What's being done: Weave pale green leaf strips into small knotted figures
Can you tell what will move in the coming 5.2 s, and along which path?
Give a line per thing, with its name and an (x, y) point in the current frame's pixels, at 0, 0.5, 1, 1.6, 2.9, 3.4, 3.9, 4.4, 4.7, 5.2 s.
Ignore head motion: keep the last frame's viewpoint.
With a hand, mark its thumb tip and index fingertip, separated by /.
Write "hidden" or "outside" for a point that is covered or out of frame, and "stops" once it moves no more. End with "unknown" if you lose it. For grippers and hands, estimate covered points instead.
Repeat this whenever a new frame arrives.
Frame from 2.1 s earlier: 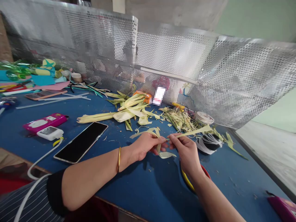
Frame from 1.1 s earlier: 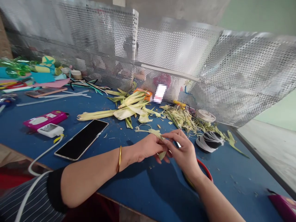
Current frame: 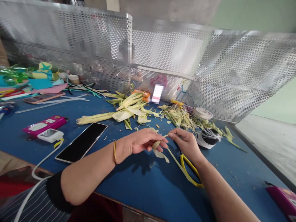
pale green knotted leaf strips: (160, 142) (160, 142) (158, 135) (155, 136) (161, 143) (154, 135) (154, 134) (155, 136) (156, 136) (156, 139)
left hand: (167, 138)/(167, 145) (167, 141)/(168, 143) (161, 130)/(162, 133) (158, 125)/(160, 127) (172, 142)/(167, 148) (159, 128)/(160, 132) (158, 127)/(160, 128) (159, 130)/(160, 129) (159, 135)/(160, 133) (159, 133)/(161, 133)
right hand: (169, 133)/(169, 139) (170, 132)/(169, 137) (168, 134)/(167, 137) (156, 144)/(158, 149) (163, 142)/(162, 145) (158, 151)/(154, 152) (155, 149)/(154, 150) (156, 148)/(152, 150) (154, 151)/(150, 153) (158, 149)/(154, 151)

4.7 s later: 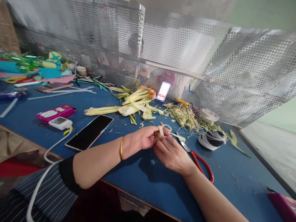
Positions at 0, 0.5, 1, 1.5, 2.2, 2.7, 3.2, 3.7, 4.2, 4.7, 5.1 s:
pale green knotted leaf strips: (161, 133) (161, 135) (167, 135) (161, 133) (161, 133) (161, 135) (162, 133) (167, 134) (166, 132) (163, 129) (170, 139)
left hand: (164, 132)/(165, 129) (164, 129)/(166, 130) (171, 131)/(169, 135) (163, 126)/(165, 127) (165, 129)/(168, 131) (164, 126)/(167, 129) (165, 125)/(166, 130) (169, 130)/(171, 133) (170, 129)/(171, 133) (160, 123)/(163, 125) (172, 138)/(170, 142)
right hand: (158, 147)/(154, 148) (163, 145)/(159, 146) (175, 133)/(173, 136) (163, 135)/(163, 139) (167, 140)/(161, 137) (166, 142)/(162, 141) (172, 137)/(168, 137) (176, 129)/(176, 136) (172, 128)/(172, 133) (173, 133)/(169, 124) (176, 129)/(172, 132)

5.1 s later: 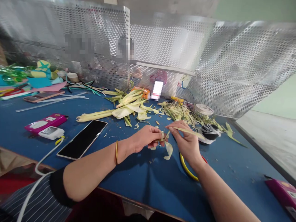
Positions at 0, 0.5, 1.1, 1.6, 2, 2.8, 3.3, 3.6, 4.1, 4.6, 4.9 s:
pale green knotted leaf strips: (165, 138) (166, 135) (166, 133) (166, 134) (166, 135) (165, 134) (166, 135) (165, 136) (165, 135) (158, 131) (159, 131)
left hand: (166, 137)/(165, 141) (167, 134)/(165, 137) (167, 134)/(165, 136) (167, 129)/(162, 132) (166, 133)/(163, 133) (168, 135)/(161, 133) (169, 135)/(162, 135) (169, 133)/(163, 134) (169, 132)/(163, 133) (158, 124)/(155, 125) (160, 125)/(157, 126)
right hand: (170, 128)/(166, 130) (167, 129)/(168, 138) (169, 128)/(165, 133) (167, 128)/(170, 139) (168, 128)/(172, 139) (167, 128)/(171, 140) (169, 128)/(168, 136) (168, 128)/(170, 139) (166, 129)/(169, 140) (163, 133)/(159, 129) (164, 134)/(163, 133)

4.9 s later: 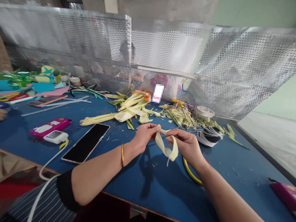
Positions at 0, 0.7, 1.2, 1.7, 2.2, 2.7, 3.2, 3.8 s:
pale green knotted leaf strips: (162, 134) (163, 133) (161, 129) (160, 131) (160, 132) (161, 131) (167, 141) (166, 137)
left hand: (162, 128)/(159, 129) (163, 129)/(159, 131) (159, 127)/(154, 126) (159, 128)/(154, 127) (159, 129)/(155, 128) (160, 129)/(156, 128) (171, 141)/(163, 139) (171, 135)/(164, 133)
right hand: (167, 137)/(166, 136) (180, 128)/(179, 133) (184, 126)/(179, 128) (208, 119)/(200, 122) (178, 133)/(178, 122) (175, 139)/(170, 136) (193, 122)/(181, 123) (173, 132)/(173, 135)

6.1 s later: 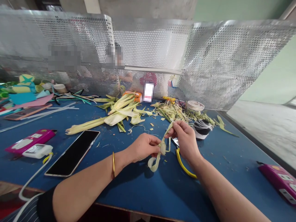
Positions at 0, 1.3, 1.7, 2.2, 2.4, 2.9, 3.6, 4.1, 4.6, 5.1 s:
pale green knotted leaf strips: (163, 146) (152, 144) (154, 142) (151, 137) (152, 137) (153, 135) (152, 134) (153, 132) stops
left hand: (162, 152)/(166, 152) (162, 136)/(160, 141) (163, 136)/(160, 141) (155, 135)/(155, 136) (155, 136)/(156, 137) (157, 135)/(155, 136) (154, 130)/(155, 131) (155, 133)/(155, 132) (156, 132)/(153, 134) (154, 130)/(153, 133)
right hand: (172, 122)/(173, 129) (162, 134)/(158, 129) (165, 131)/(163, 134) (156, 144)/(149, 143) (156, 144)/(149, 144) (154, 146)/(153, 151) (156, 137)/(160, 136) (162, 135)/(164, 141) (159, 137)/(162, 143) (162, 136)/(163, 142)

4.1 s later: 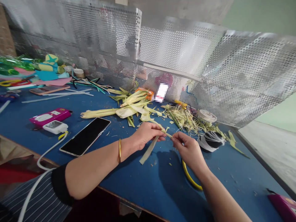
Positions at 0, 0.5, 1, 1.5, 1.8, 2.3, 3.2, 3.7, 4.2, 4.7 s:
pale green knotted leaf strips: (163, 133) (164, 134) (165, 133) (164, 136) (164, 137) (169, 143) (169, 144) (169, 148) (170, 148) (164, 133)
left hand: (166, 134)/(165, 133) (166, 133)/(163, 134) (165, 131)/(163, 133) (166, 131)/(165, 135) (169, 132)/(166, 136) (174, 140)/(169, 144) (172, 143)/(169, 147) (174, 151)/(172, 154) (175, 148)/(172, 152) (169, 135)/(169, 134)
right hand: (172, 138)/(173, 144) (169, 138)/(170, 145) (172, 138)/(171, 144) (167, 138)/(169, 145) (170, 135)/(169, 141) (169, 135)/(170, 141) (169, 135)/(170, 140) (165, 139)/(166, 141) (171, 134)/(170, 136) (160, 140)/(160, 147)

